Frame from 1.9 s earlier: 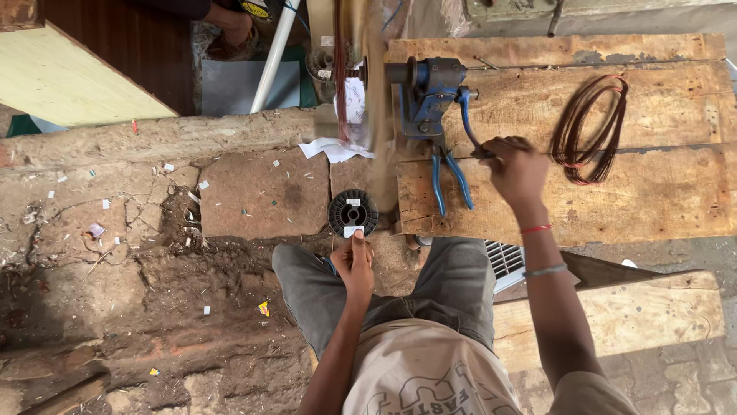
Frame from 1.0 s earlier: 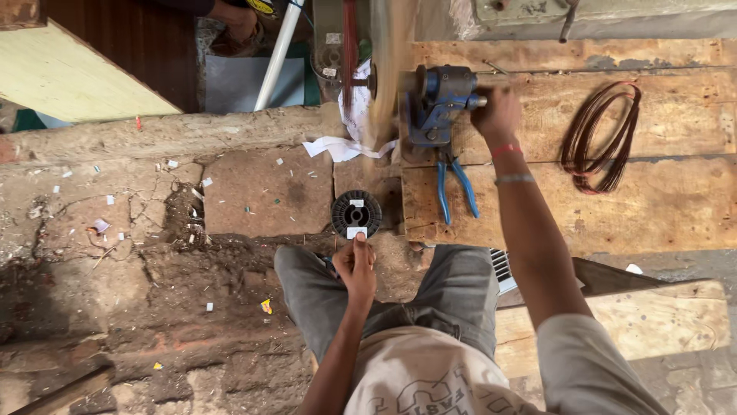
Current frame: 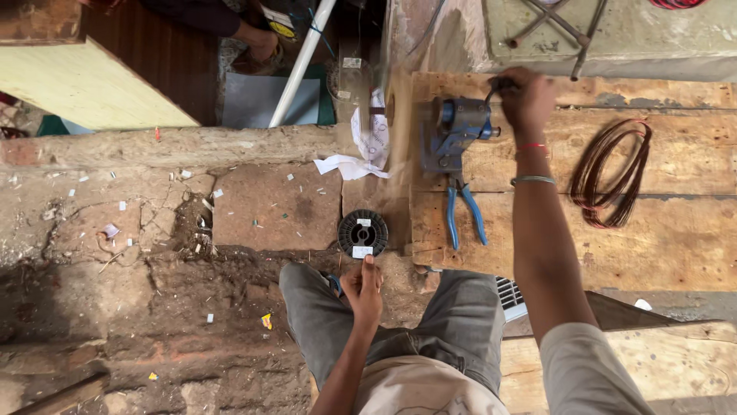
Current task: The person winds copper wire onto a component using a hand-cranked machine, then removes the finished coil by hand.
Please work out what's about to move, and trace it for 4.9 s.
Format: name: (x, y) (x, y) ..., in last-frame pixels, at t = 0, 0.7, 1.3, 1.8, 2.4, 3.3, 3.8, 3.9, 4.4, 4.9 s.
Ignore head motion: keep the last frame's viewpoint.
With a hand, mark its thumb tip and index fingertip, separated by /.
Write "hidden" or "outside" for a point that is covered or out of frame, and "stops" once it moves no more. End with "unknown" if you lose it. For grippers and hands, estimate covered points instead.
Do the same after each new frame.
blue crank with black grip: (496, 84) (518, 168) (489, 94) (503, 187) (508, 70) (537, 121) (491, 102) (487, 133) (524, 167) (499, 79)
copper wire coil: (375, 104) (367, 87) (365, 103) (369, 83) (366, 92) (365, 100) (359, 101) (359, 92) (363, 98) (369, 103)
right hand: (503, 81)/(502, 77) (526, 172)/(529, 163) (496, 91)/(491, 91) (507, 185)/(509, 180) (514, 65)/(514, 60) (550, 115)/(546, 110) (489, 97)/(496, 96) (482, 129)/(496, 122) (535, 152)/(530, 156) (506, 76)/(504, 72)

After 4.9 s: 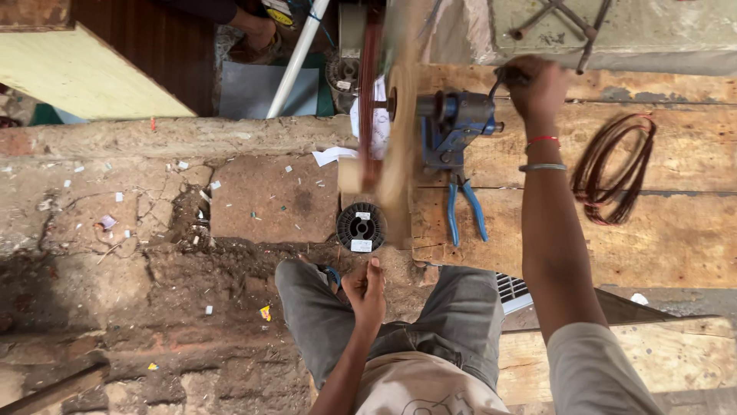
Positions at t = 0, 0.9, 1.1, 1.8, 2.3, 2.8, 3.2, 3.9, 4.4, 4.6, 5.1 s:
blue crank with black grip: (503, 74) (544, 89) (516, 59) (519, 179) (518, 59) (484, 145) (494, 163) (499, 171) stops
wooden winding form: (397, 108) (392, 99) (395, 101) (400, 96) (394, 102) (398, 105) (398, 98) (405, 96) (393, 131) (399, 128) (399, 126)
copper wire coil: (368, 98) (364, 85) (374, 80) (379, 73) (369, 77) (365, 86) (374, 100) hidden hidden hidden hidden
left hand: (374, 261)/(371, 289) (369, 264)/(372, 290) (369, 265)/(368, 291) (374, 264)/(373, 292) (368, 246)/(372, 277) (367, 208)/(374, 236) (362, 189)/(375, 198) (379, 95)/(385, 79) (352, 89)/(357, 85) (349, 96)/(352, 101) (357, 96)/(359, 79)
right hand: (510, 70)/(509, 66) (556, 90)/(554, 81) (526, 57)/(523, 48) (524, 180)/(527, 172) (527, 57)/(523, 47) (489, 146)/(487, 139) (492, 160)/(498, 146) unknown

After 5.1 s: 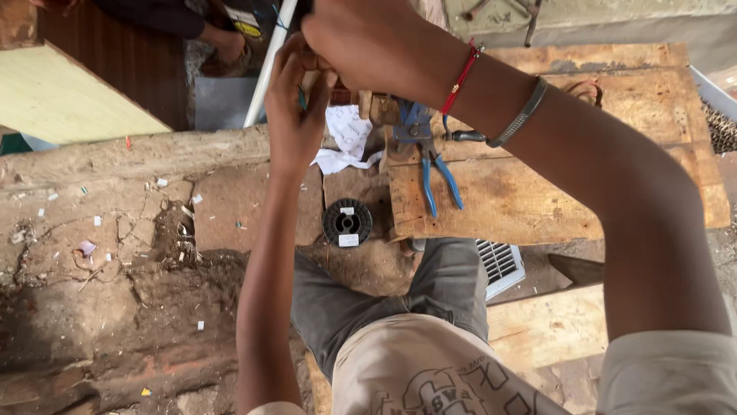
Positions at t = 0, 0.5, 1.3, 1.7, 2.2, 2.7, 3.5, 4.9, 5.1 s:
wooden winding form: (368, 104) (369, 101) (371, 96) (371, 96) (371, 96) (369, 62) (363, 63) (366, 73) (366, 73)
copper wire coil: hidden hidden (343, 102) (343, 102) (343, 102) (336, 88) (322, 94) (385, 226) (374, 224)
left hand: (328, 80)/(329, 63) (328, 79)/(331, 64) (278, 118)/(311, 108) (354, 173)/(354, 163) (330, 113)/(329, 111) (358, 29)/(341, 46) outside/(320, 25) (364, 206)/(362, 207) (361, 214)/(362, 212)
right hand: (341, 62)/(344, 56) (342, 75)/(343, 66) (416, 219)/(408, 220) (427, 111)/(446, 102) (397, 126)/(399, 125) (357, 149)/(353, 157) (340, 137)/(313, 132) (384, 207)/(383, 200) (379, 225)/(374, 207)

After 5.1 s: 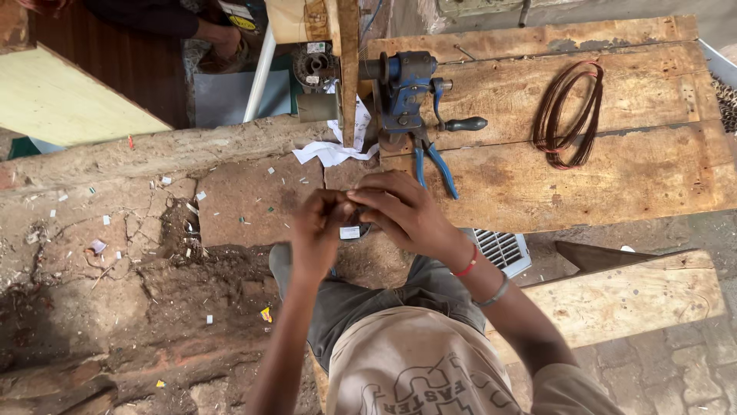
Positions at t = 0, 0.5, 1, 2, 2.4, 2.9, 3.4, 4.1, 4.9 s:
copper wire coil: (569, 114) (569, 114) (569, 114) (569, 114) (569, 114) (569, 114) (564, 105) (439, 191) (296, 239)
copper wire coil: (355, 214) (370, 217) (367, 221) (374, 272) (364, 237) (598, 81) (571, 109) (431, 193) (299, 239)
left hand: (350, 204)/(351, 202) (358, 197)/(358, 197) (343, 200)/(353, 186) (359, 229)/(365, 227) (295, 220)/(287, 197) (356, 244)/(352, 227) (339, 260)/(340, 252) (455, 196)/(457, 183) (232, 219)/(234, 246)
right hand: (365, 215)/(358, 197) (366, 186)/(372, 187) (373, 189)/(367, 175) (374, 226)/(384, 229) (424, 264)/(426, 261) (568, 122)/(569, 126) (545, 122)/(557, 123) (430, 263)/(434, 247) (370, 235)/(364, 237)

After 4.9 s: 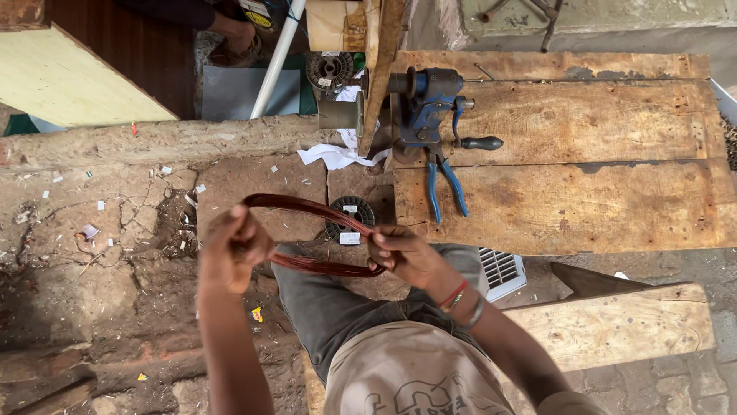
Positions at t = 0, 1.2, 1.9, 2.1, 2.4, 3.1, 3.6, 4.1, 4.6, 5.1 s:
blue crank with black grip: (466, 143) (466, 143) (466, 143) (466, 143) (467, 138) (470, 139) (489, 107) (484, 50) (464, 106) (473, 158)
wooden winding form: (378, 63) (378, 63) (378, 63) (378, 63) (375, 58) (373, 56) (368, 67) (370, 90) (370, 92) (368, 82)
copper wire coil: (313, 235) (332, 215) hidden hidden hidden hidden hidden hidden hidden hidden
copper wire coil: (313, 235) (337, 217) hidden hidden hidden hidden hidden hidden hidden hidden
copper wire coil: hidden hidden hidden hidden hidden hidden (347, 52) (352, 87) (351, 81) (343, 91)
left hand: (243, 210)/(243, 238) (266, 260)/(259, 269) (282, 248)/(283, 245) (307, 182)/(292, 163) (350, 76)/(315, 41) (354, 224)/(371, 231) (354, 232)/(366, 248) (357, 226)/(367, 248) (355, 224)/(364, 248) (348, 227)/(358, 252)
right hand: (378, 237)/(371, 239) (362, 221)/(364, 234) (330, 219)/(314, 206) (478, 149)/(478, 139) (460, 122)/(452, 135) (456, 124)/(458, 144) (499, 71)/(498, 89) (501, 25)/(494, 28) (459, 104)/(464, 93) (471, 169)/(478, 155)

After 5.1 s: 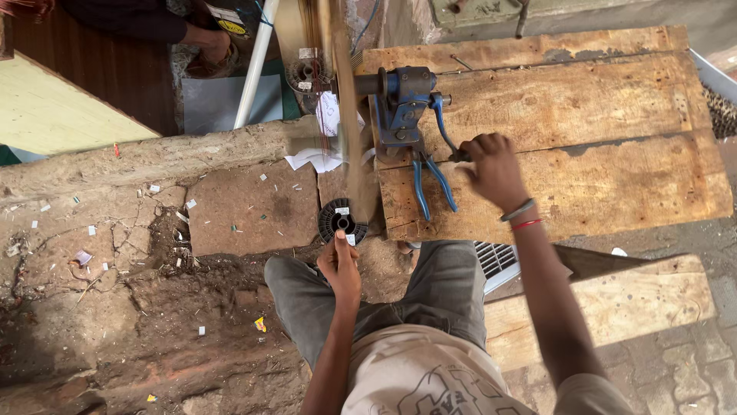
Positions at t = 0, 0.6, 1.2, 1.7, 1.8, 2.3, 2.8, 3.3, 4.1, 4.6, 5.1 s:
blue crank with black grip: (457, 154) (474, 39) (442, 129) (489, 101) (491, 69) (443, 79) (463, 152) (465, 30) (465, 152) (470, 28) (445, 128)
wooden winding form: (344, 86) (349, 74) (351, 88) (349, 86) (346, 76) (351, 103) (343, 89) (343, 89) (348, 89) (351, 87) (352, 96)
copper wire coil: (320, 98) (326, 68) (320, 72) (322, 87) (322, 76) (323, 100) (314, 83) (323, 70) (317, 83) (319, 76) (325, 75)
left hand: (338, 235)/(351, 259) (344, 239)/(351, 264) (343, 236)/(351, 263) (345, 243)/(354, 266) (345, 243)/(353, 266) (347, 240)/(350, 267) (341, 242)/(350, 268) (344, 242)/(348, 268) (341, 246)/(349, 271) (350, 245)/(349, 270) (350, 244)/(350, 271)
right hand: (457, 166)/(463, 151) (485, 41)/(482, 28) (454, 133)/(446, 127) (493, 98)/(492, 93) (495, 71)/(494, 61) (436, 80)/(445, 66) (469, 150)/(464, 148) (478, 43)/(473, 22) (474, 153)/(469, 146) (482, 31)/(476, 20) (448, 129)/(449, 127)

